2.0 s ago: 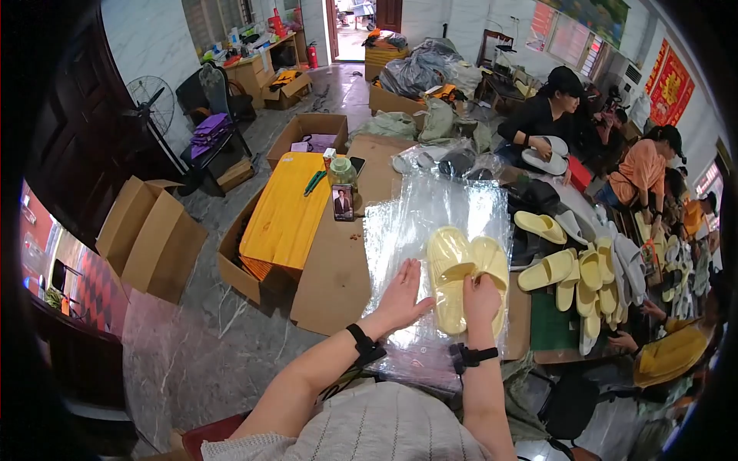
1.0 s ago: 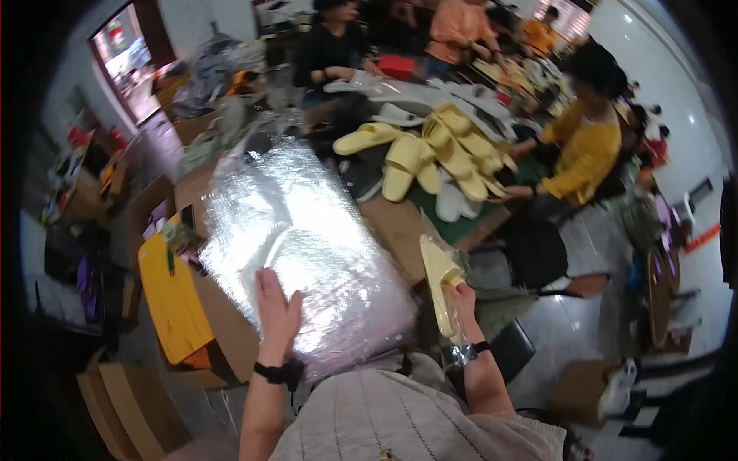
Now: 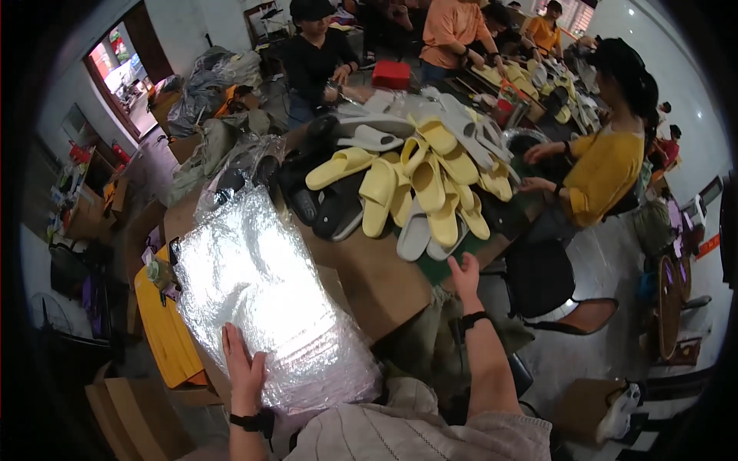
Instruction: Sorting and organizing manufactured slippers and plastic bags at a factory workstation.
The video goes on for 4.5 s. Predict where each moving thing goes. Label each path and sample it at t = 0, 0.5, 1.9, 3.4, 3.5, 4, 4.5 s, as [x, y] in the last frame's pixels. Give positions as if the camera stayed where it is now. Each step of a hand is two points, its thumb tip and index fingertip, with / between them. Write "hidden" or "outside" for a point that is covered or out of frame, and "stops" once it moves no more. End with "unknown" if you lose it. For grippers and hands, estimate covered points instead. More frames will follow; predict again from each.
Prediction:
pair of yellow slippers: [458, 219] [444, 220] [417, 253] [275, 282] [276, 283] [290, 284] [345, 291]
left hand: [259, 354]/[232, 324] [263, 355]/[235, 328] [268, 350]/[238, 325] [278, 339]/[252, 316] [278, 338]/[252, 317] [277, 340]/[251, 317] [284, 342]/[256, 313]
right hand: [451, 259]/[466, 253] [449, 215]/[456, 204] [417, 272]/[421, 269] [275, 299]/[288, 284] [277, 296]/[291, 288] [291, 295]/[307, 288] [356, 303]/[371, 306]

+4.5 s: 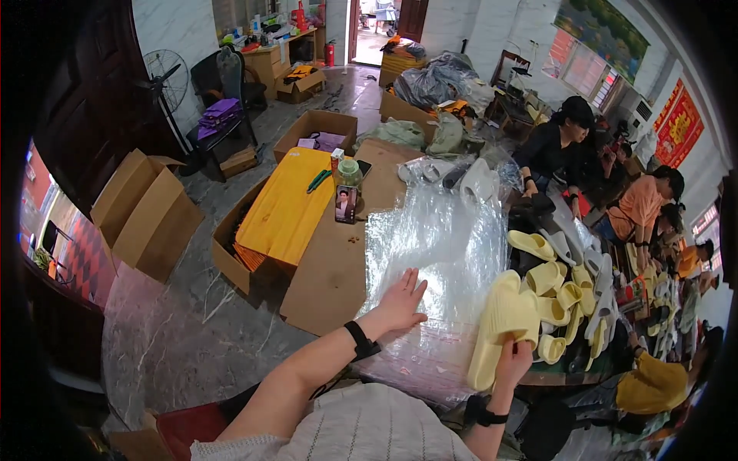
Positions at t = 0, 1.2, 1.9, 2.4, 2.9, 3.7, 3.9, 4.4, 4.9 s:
pair of yellow slippers: [505, 323] [485, 347] [470, 355] [466, 357] [466, 360] [459, 359] [461, 352] [464, 294] [457, 302]
clear plastic bag: [436, 294] [436, 300] [439, 294] [443, 285] [441, 283] [444, 281] [446, 281] [454, 295] [445, 300]
left hand: [426, 318]/[424, 281] [420, 326]/[423, 318] [432, 321]/[435, 313] [450, 303]/[455, 300] [460, 319]/[464, 316] [459, 318]/[464, 312] [462, 333]/[467, 326] [459, 370]/[469, 367] [427, 302]/[428, 279]
right hand: [509, 336]/[511, 345] [489, 363]/[493, 359] [475, 372]/[482, 361] [470, 373]/[476, 370] [462, 367]/[469, 372] [457, 363]/[465, 370] [457, 356]/[465, 363] [461, 312]/[468, 321] [444, 393]/[443, 373]

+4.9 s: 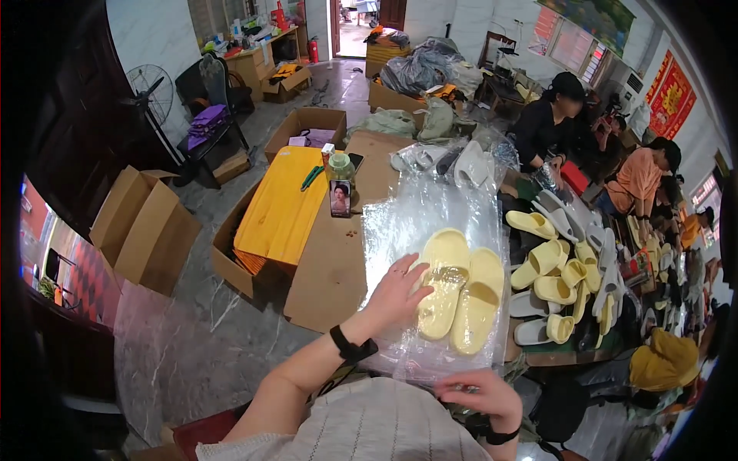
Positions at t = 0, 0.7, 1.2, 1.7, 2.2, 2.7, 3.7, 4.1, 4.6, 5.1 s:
pair of yellow slippers: [460, 289] [460, 280] [461, 279] [467, 284] [470, 286] [512, 335] hidden hidden hidden hidden
clear plastic bag: [447, 288] [447, 282] [449, 282] [455, 285] [459, 290] [508, 346] hidden hidden hidden hidden
pair of yellow slippers: [560, 328] [560, 328] [560, 328] [560, 328] [560, 328] [560, 328] [560, 328] [560, 328] [572, 309] [592, 282]
left hand: [429, 292]/[429, 268] [431, 297]/[429, 263] [432, 296]/[419, 259] [432, 300]/[416, 262] [433, 301]/[417, 264] [433, 302]/[418, 266] [412, 298]/[410, 263] [418, 305]/[407, 266] [431, 305]/[416, 267] [434, 305]/[418, 268]
right hand: [453, 383]/[451, 363] [452, 292]/[471, 296] [459, 285]/[469, 293] [466, 291]/[474, 297] [471, 289]/[478, 299] [514, 343]/[511, 346] [483, 416]/[479, 421] [553, 342]/[536, 344] [570, 319]/[565, 320] [604, 353]/[605, 335]

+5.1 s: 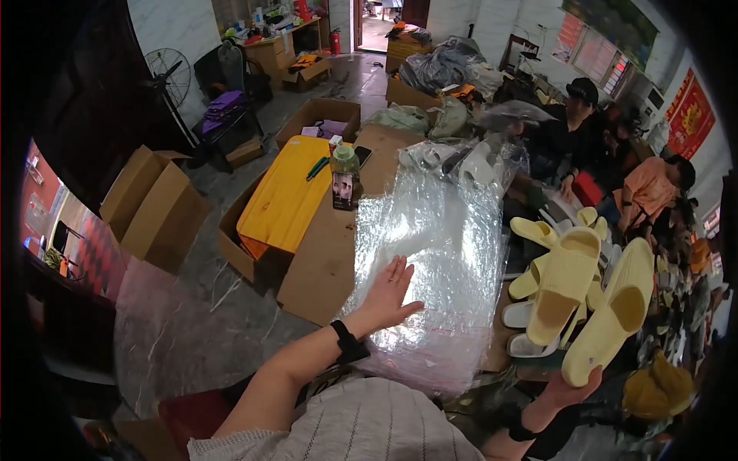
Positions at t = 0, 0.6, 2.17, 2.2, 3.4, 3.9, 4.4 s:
pair of yellow slippers: [590, 300] [474, 258] [460, 285] [458, 287] [497, 356] [485, 362] [464, 358]
left hand: [421, 305]/[409, 266] [424, 305]/[420, 268] [421, 301]/[416, 267] [418, 301]/[414, 267] [410, 311]/[411, 307] [416, 308]/[414, 304] [423, 298]/[423, 296]
right hand: [593, 376]/[597, 357] [526, 305]/[519, 283] [458, 287]/[469, 296] [458, 289]/[468, 300] [501, 370]/[506, 366] [488, 375]/[493, 372] [463, 373]/[475, 371]

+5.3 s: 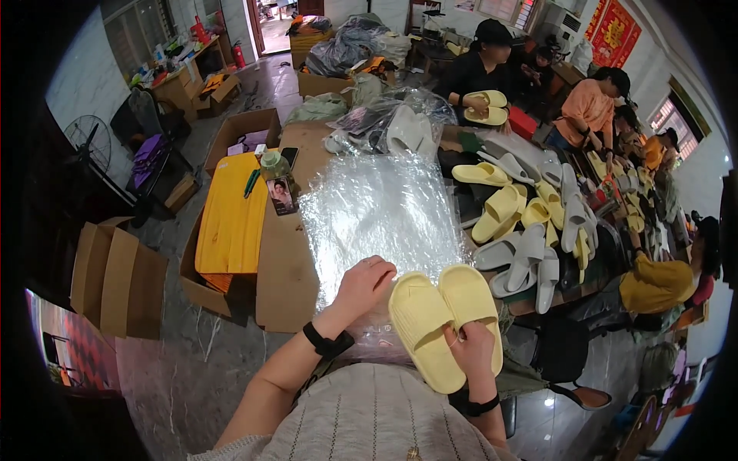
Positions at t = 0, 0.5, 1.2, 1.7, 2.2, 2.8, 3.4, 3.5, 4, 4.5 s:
pair of yellow slippers: [445, 320] [421, 299] [412, 257] [414, 252] [413, 250] [430, 261] [492, 369] [475, 369] hidden hidden
clear plastic bag: [390, 248] [392, 262] [393, 258] [398, 252] [400, 254] [430, 269] [488, 373] [473, 373] hidden hidden
pair of gray slippers: [535, 265] [535, 265] [535, 265] [535, 265] [535, 265] [535, 265] [535, 265] [535, 265] [535, 265] [526, 253]
left hand: [393, 275]/[393, 272] [412, 308]/[415, 300] [378, 279]/[369, 251] [386, 280]/[370, 245] [383, 280]/[357, 244] [365, 281]/[356, 248] [358, 280]/[351, 246] [360, 280]/[353, 246] [356, 286]/[347, 250] [369, 289]/[358, 255]
right hand: [444, 330]/[458, 334] [420, 302]/[435, 307] [427, 367]/[422, 353] [409, 263]/[426, 264] [412, 253]/[422, 257] [436, 265]/[440, 269] [495, 370]/[490, 373] [488, 370]/[484, 378] [515, 290]/[529, 295] [518, 267]/[529, 271]

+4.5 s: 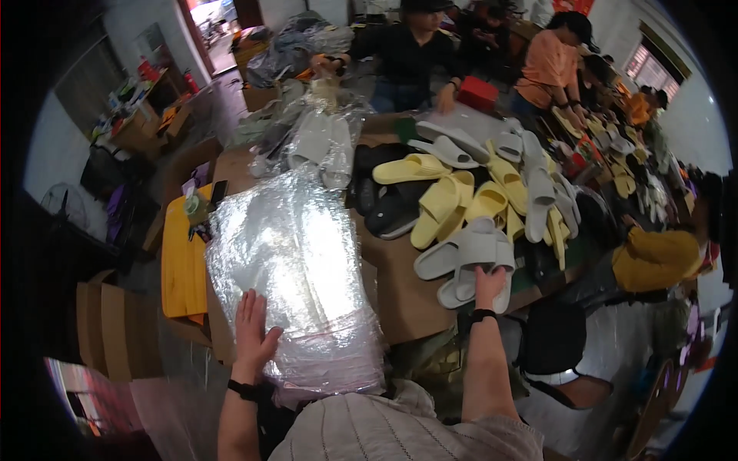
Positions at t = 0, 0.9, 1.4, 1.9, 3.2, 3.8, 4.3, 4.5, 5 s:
pair of gray slippers: [483, 256] [304, 345] [287, 296] [301, 303] [372, 364] [300, 383] [308, 375] [313, 377] [294, 349]
clear plastic bag: [306, 282] [306, 282] [306, 282] [306, 282] [311, 295] [303, 277] [296, 272] [297, 277] [293, 292]
left hand: [281, 329]/[265, 297] [295, 324]/[285, 296] [297, 331]/[289, 298] [297, 331]/[287, 298] [293, 333]/[296, 327] [298, 315]/[298, 309] [293, 319]/[300, 313] [296, 324]/[301, 315] [306, 365]/[314, 357]
right hand: [482, 269]/[497, 270] [377, 355]/[373, 336] [331, 286]/[342, 278] [349, 286]/[361, 290] [421, 357]/[423, 350] [359, 386]/[362, 374] [356, 379]/[366, 376] [353, 374]/[365, 374] [333, 344]/[347, 345]

